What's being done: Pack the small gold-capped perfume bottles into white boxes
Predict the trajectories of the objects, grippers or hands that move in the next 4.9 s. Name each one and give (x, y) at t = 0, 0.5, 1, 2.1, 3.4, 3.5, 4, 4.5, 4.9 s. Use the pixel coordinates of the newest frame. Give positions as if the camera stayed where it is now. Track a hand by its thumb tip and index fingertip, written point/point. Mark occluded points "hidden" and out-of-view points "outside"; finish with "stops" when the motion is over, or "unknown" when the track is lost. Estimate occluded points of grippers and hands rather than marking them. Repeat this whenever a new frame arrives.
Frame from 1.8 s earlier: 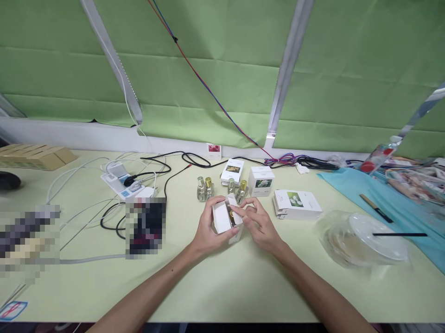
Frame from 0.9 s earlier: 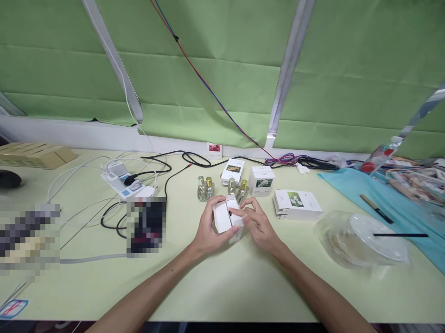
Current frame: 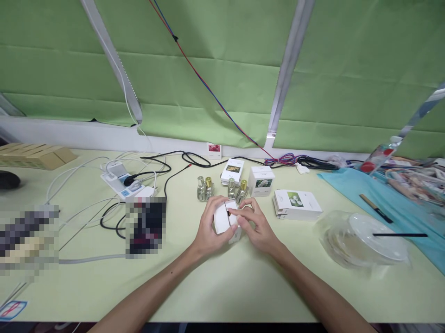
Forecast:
left hand: (235, 222)/(230, 201) (233, 220)/(232, 209) (226, 220)/(225, 195) (230, 219)/(237, 201) (232, 220)/(236, 208) (232, 220)/(236, 208) (232, 220)/(237, 214) (235, 221)/(239, 214) (240, 225)/(241, 213)
right hand: (239, 217)/(228, 211) (237, 220)/(232, 203) (234, 220)/(231, 204) (228, 230)/(233, 208) (237, 217)/(234, 205) (237, 216)/(234, 205) (236, 214)/(235, 204) (239, 207)/(238, 203) (240, 206)/(238, 203)

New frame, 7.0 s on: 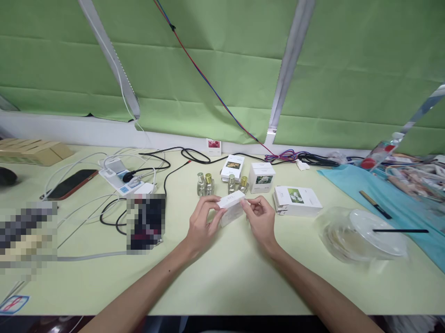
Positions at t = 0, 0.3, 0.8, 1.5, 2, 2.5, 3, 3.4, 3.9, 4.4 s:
white perfume box with red picture: (232, 207) (233, 207) (232, 207) (232, 207) (232, 207) (232, 207) (232, 207) (235, 206) (261, 203) (268, 199)
left hand: (222, 209)/(220, 211) (221, 209)/(222, 206) (221, 208)/(222, 210) (222, 208)/(222, 212) (222, 207)/(222, 210) (223, 202)/(218, 211) (224, 202)/(219, 211) (225, 202)/(224, 207) (240, 219)/(242, 214) (237, 220)/(240, 223)
right hand: (242, 202)/(248, 208) (245, 195)/(247, 191) (242, 198)/(237, 191) (242, 199)/(236, 191) (243, 201)/(238, 195) (244, 199)/(240, 196) (242, 199)/(236, 193) (238, 208)/(236, 197) (264, 203)/(266, 197) (273, 195)/(278, 188)

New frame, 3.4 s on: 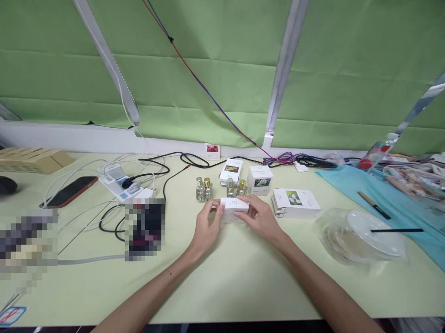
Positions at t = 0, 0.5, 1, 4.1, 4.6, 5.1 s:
white perfume box with red picture: (234, 210) (259, 207) (267, 201) (261, 190) stops
left hand: (224, 206)/(223, 211) (239, 222)/(241, 217) (236, 224)/(239, 227) unknown
right hand: (237, 212)/(235, 200) (263, 206)/(265, 200) (272, 197)/(276, 191) (236, 216)/(236, 222) (234, 219)/(234, 227) (233, 219)/(235, 229)

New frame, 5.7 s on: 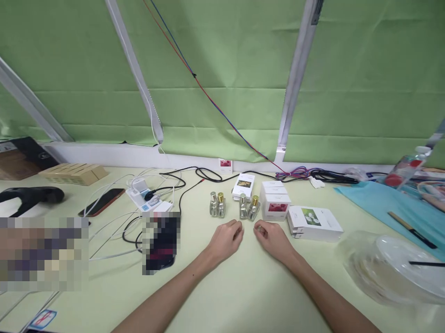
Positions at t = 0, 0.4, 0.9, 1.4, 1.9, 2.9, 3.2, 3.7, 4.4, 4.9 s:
left hand: (239, 230)/(240, 236) (235, 227)/(235, 236) (236, 227)/(234, 235) (235, 225)/(231, 233) (227, 217)/(227, 219) (228, 209)/(212, 194) (230, 211)/(213, 193) (221, 215)/(212, 193) (219, 212)/(213, 196) (216, 210)/(212, 199)
right hand: (257, 229)/(255, 233) (257, 229)/(255, 232) (257, 229)/(255, 232) (257, 229)/(254, 230) (259, 224)/(254, 223) (254, 229)/(246, 214) (254, 227)/(247, 214) (264, 218)/(258, 212) (302, 204)/(301, 198) (300, 205)/(298, 203)

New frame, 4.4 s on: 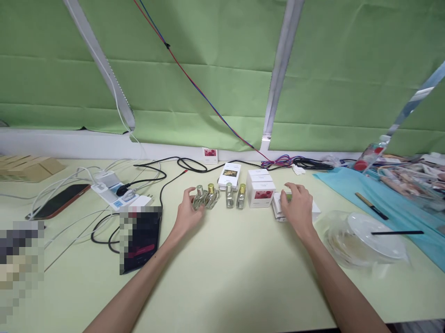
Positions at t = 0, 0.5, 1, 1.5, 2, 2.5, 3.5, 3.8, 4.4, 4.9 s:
white perfume box with green flower picture: (296, 203) (296, 203) (296, 203) (296, 203) (296, 204) (289, 204) (196, 216) (211, 209) (210, 213) (216, 214)
silver-capped glass perfume bottle: (200, 196) (200, 194) (199, 195) (198, 195) (196, 197) (195, 199) (181, 195) stops
left hand: (204, 205)/(197, 188) (200, 203)/(196, 191) (198, 202)/(195, 192) (198, 204)/(194, 193) (200, 204)/(195, 194) (202, 206)/(191, 189) (190, 213)/(193, 204) (197, 215)/(207, 208) (213, 217)/(217, 210) (219, 217)/(214, 202)
right hand: (285, 191)/(285, 186) (283, 193)/(281, 191) (282, 193)/(282, 188) (268, 211)/(279, 190) (286, 218)/(280, 193) (289, 218)/(283, 194) (210, 247)/(195, 197) (220, 241)/(206, 199) (218, 217)/(212, 199) (232, 205)/(225, 198)

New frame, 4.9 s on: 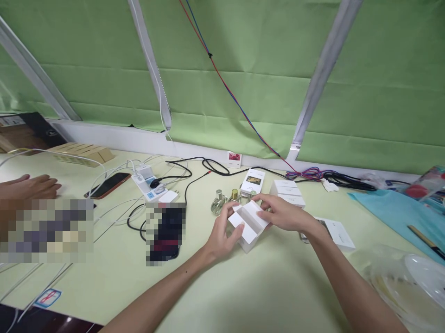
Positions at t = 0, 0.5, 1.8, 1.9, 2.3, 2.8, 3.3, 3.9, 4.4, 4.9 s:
white perfume box with green flower picture: (250, 224) (251, 223) (248, 217) (249, 217) (254, 218) (254, 232) (253, 232) (252, 232) (254, 230) (256, 229)
left hand: (243, 223)/(239, 207) (246, 228)/(239, 211) (246, 229)/(235, 210) (248, 230)/(235, 210) (238, 238)/(236, 207) (240, 240)/(252, 207) (258, 261)/(253, 204) (259, 260)/(248, 202) (257, 255)/(242, 201) (257, 256)/(242, 204)
right hand: (258, 213)/(250, 204) (256, 227)/(249, 214) (256, 211)/(253, 216) (256, 209)/(259, 219) (259, 209)/(261, 219) (259, 221)/(252, 227) (261, 216)/(252, 217) (264, 218)/(252, 214) (267, 218)/(254, 208) (271, 217)/(257, 207)

